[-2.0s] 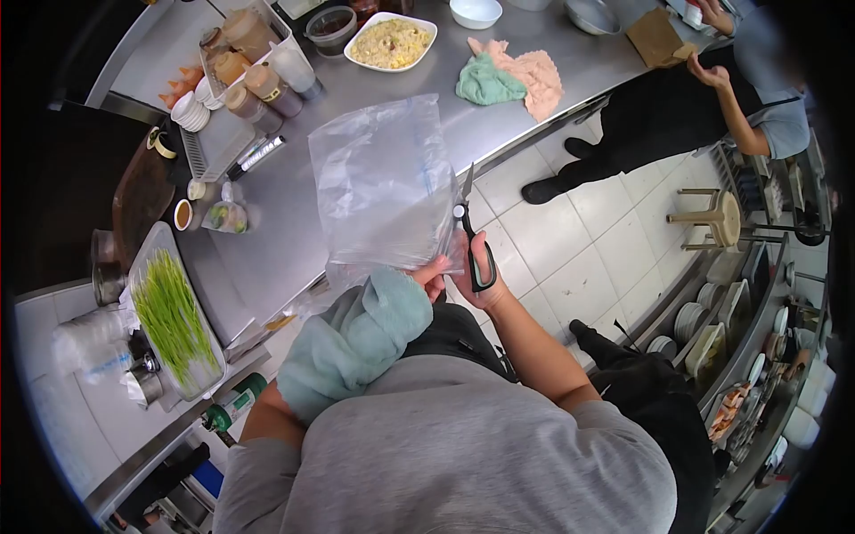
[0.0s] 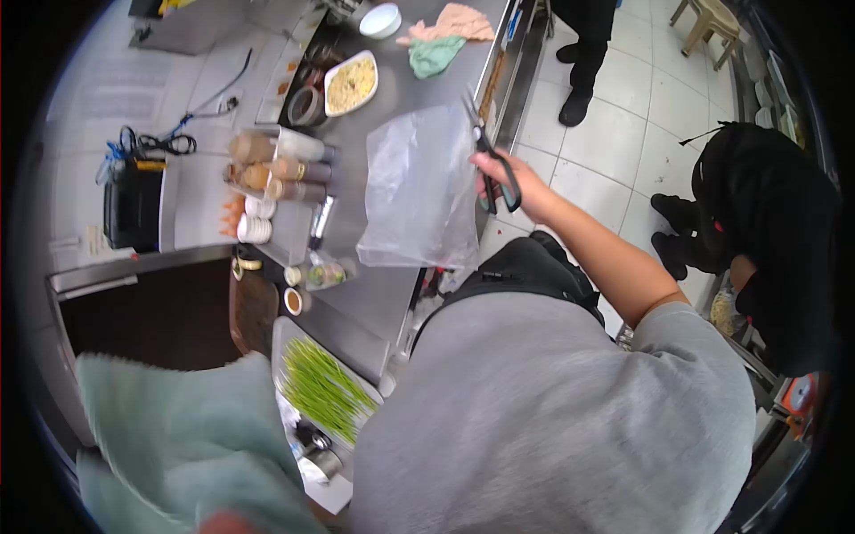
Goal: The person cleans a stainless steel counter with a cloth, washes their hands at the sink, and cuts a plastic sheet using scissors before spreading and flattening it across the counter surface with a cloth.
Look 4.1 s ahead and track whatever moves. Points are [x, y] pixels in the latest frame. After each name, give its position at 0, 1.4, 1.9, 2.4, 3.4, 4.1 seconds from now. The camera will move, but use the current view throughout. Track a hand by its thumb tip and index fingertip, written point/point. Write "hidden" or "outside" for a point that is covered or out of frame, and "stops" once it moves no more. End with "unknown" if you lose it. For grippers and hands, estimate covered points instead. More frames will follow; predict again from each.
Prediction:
clear plastic sheet: [421, 187] [421, 179] [396, 188] [402, 189] [413, 181] [425, 160]
black-handled scissors: [488, 158] [477, 143] [506, 94] [531, 132] [496, 101] [455, 88]
large gray-green towel: [187, 441] [371, 376] stops
left hand: outside/[159, 527] [463, 160]/[441, 133] [446, 198]/[430, 157] [485, 160]/[454, 136] [458, 113]/[478, 112] [494, 106]/[502, 117]
right hand: [479, 156]/[475, 168] [493, 137]/[464, 152] [497, 103]/[493, 101] [533, 138]/[536, 149] [496, 90]/[509, 112] [449, 75]/[461, 102]

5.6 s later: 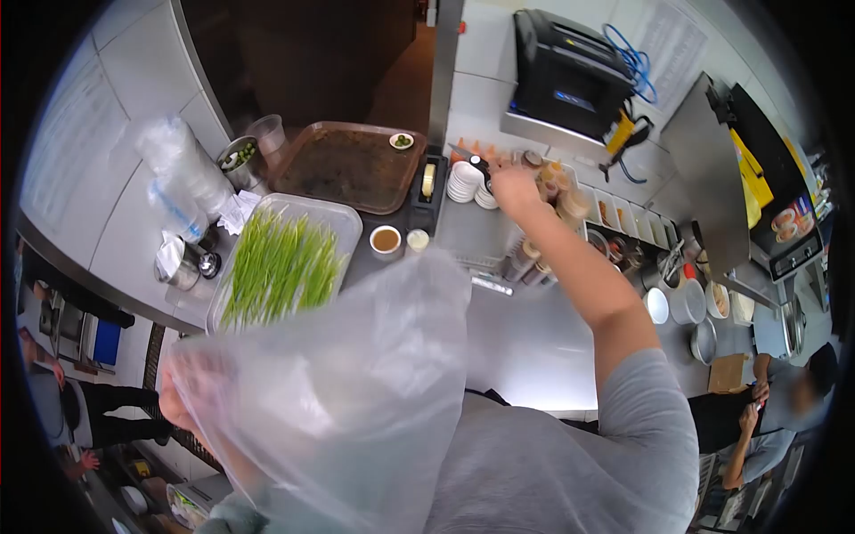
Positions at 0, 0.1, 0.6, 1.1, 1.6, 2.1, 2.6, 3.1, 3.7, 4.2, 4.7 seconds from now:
clear plastic sheet: [341, 394] [311, 398] [287, 350] [360, 348] [612, 420] [704, 469] [714, 441] [684, 456] [684, 443] [699, 411] [652, 407]
black-handled scissors: [478, 164] [457, 152] [446, 144] [454, 133] stops
left hand: [188, 387]/[193, 383] [186, 371]/[191, 368] [214, 311]/[216, 311] [297, 281]/[297, 281] [622, 370]/[624, 368] [661, 464]/[654, 459] [710, 434]/[732, 403] [682, 415]/[690, 407] [676, 386]/[686, 376] [689, 404]/[702, 391] [635, 414]/[635, 410]
right hand: [494, 179]/[497, 170] [471, 154]/[472, 150] [455, 134]/[456, 134] [451, 254]/[441, 239] [653, 389]/[652, 381] [725, 500]/[726, 498] [705, 469]/[703, 466] [676, 471]/[676, 470] [679, 456]/[677, 454] [694, 425]/[693, 420] [655, 367]/[659, 350]

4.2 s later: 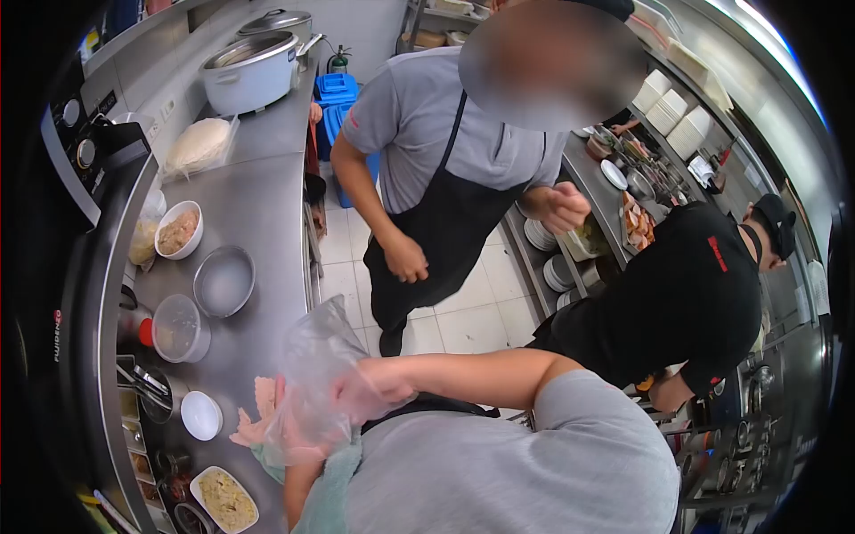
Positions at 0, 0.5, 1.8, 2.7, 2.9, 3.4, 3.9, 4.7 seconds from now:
clear plastic sheet: [321, 380] [330, 443] [284, 318] [261, 149] [280, 151] [289, 138] [290, 126] [260, 113]
green and peach cleaning cloths: [265, 425] [272, 440] [283, 214] [257, 141] [255, 135] [234, 224] [303, 104] [190, 197]
left hand: [313, 411]/[287, 380] [349, 492]/[342, 486] [272, 359]/[273, 353] [272, 147]/[274, 157] [296, 141]/[297, 150] [309, 121]/[304, 142] [299, 121]/[286, 138] [259, 117]/[259, 126]
right hand: [347, 402]/[338, 405] [276, 444]/[253, 450] [274, 205]/[266, 192] [247, 138]/[238, 132] [249, 133]/[239, 129] [240, 215]/[224, 220] [290, 98]/[289, 91] [201, 110]/[183, 131]

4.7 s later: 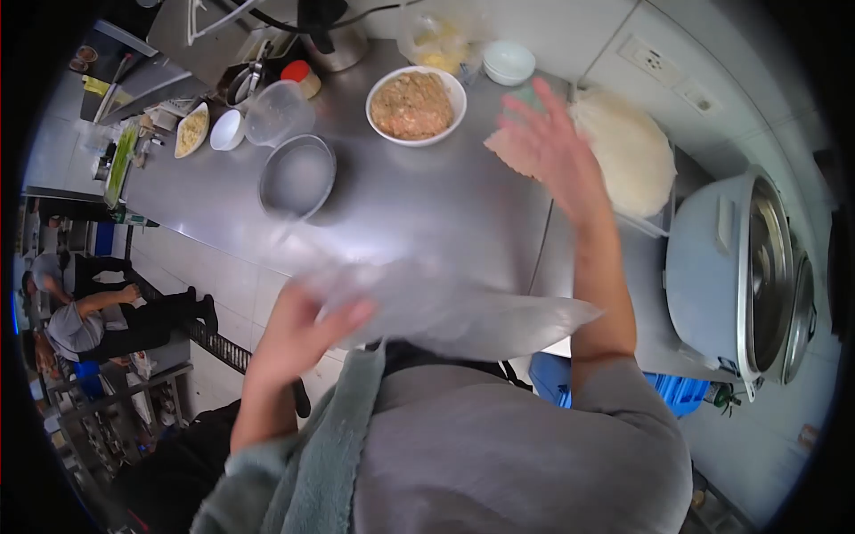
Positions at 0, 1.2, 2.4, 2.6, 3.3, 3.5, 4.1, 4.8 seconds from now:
clear plastic sheet: [434, 307] [534, 269] [530, 272] [534, 282] [537, 268] [540, 267] [562, 276] [508, 253]
green and peach cleaning cloths: [524, 131] [524, 131] [524, 131] [524, 131] [524, 131] [524, 131] [524, 131] [574, 148]
left hand: [370, 305]/[365, 299] [509, 285]/[487, 226] [426, 224]/[398, 210] [441, 268]/[432, 264] [484, 193]/[477, 164] [495, 185]/[484, 147] [453, 225]/[447, 194] [390, 324]/[398, 306]

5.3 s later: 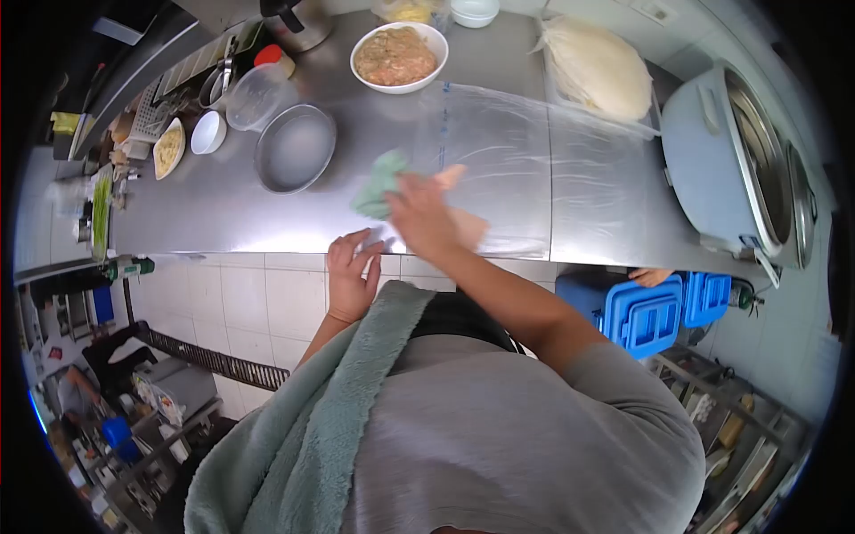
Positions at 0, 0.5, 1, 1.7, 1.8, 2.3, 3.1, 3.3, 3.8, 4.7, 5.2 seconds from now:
clear plastic sheet: [528, 174] [546, 185] [549, 179] [521, 172] [523, 178] [540, 171] [526, 170] stops
large gray-green towel: [301, 421] [301, 421] [301, 421] [301, 421] [301, 421] [301, 421] [301, 421] [301, 421] [301, 421] [212, 433] [226, 389]
green and peach cleaning cloths: [414, 200] [500, 184] [678, 229] [478, 50] [496, 43] [547, 167] [544, 173] [527, 172] [656, 192] [231, 211] [151, 216]
left hand: [376, 257]/[381, 244] [452, 222]/[446, 189] [461, 224]/[446, 182] [453, 226]/[424, 189] [452, 226]/[425, 189] [549, 168]/[557, 144] [537, 135]/[538, 119] [484, 151]/[480, 136] [281, 247]/[313, 208] [165, 429]/[168, 414] [175, 366]/[177, 363]
right hand: [394, 217]/[390, 194] [486, 200]/[492, 180] [690, 224]/[691, 214] [490, 30]/[479, 27] [499, 35]/[490, 27] [633, 118]/[617, 129] [629, 139]/[637, 124] [520, 203]/[513, 183] [668, 178]/[667, 176] [206, 233]/[193, 209] [143, 243]/[133, 224]

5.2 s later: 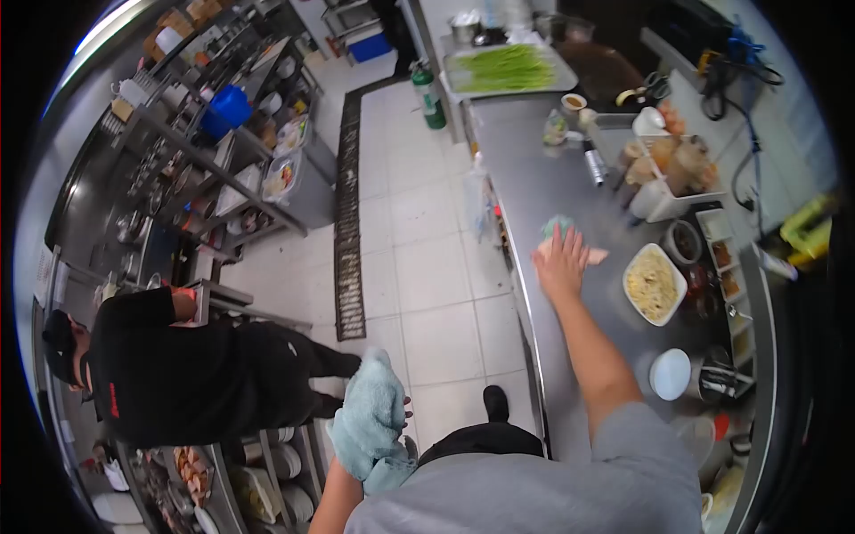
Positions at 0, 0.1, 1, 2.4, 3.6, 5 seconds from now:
large gray-green towel: [371, 421] [365, 426] [465, 328] outside hidden hidden
green and peach cleaning cloths: [565, 243] [543, 201] [572, 251] hidden hidden hidden
left hand: [396, 410]/[393, 393] [389, 418]/[380, 394] [456, 320]/[465, 316] outside unknown
right hand: [535, 253]/[560, 225] [515, 208]/[534, 185] [471, 374]/[479, 369] outside unknown

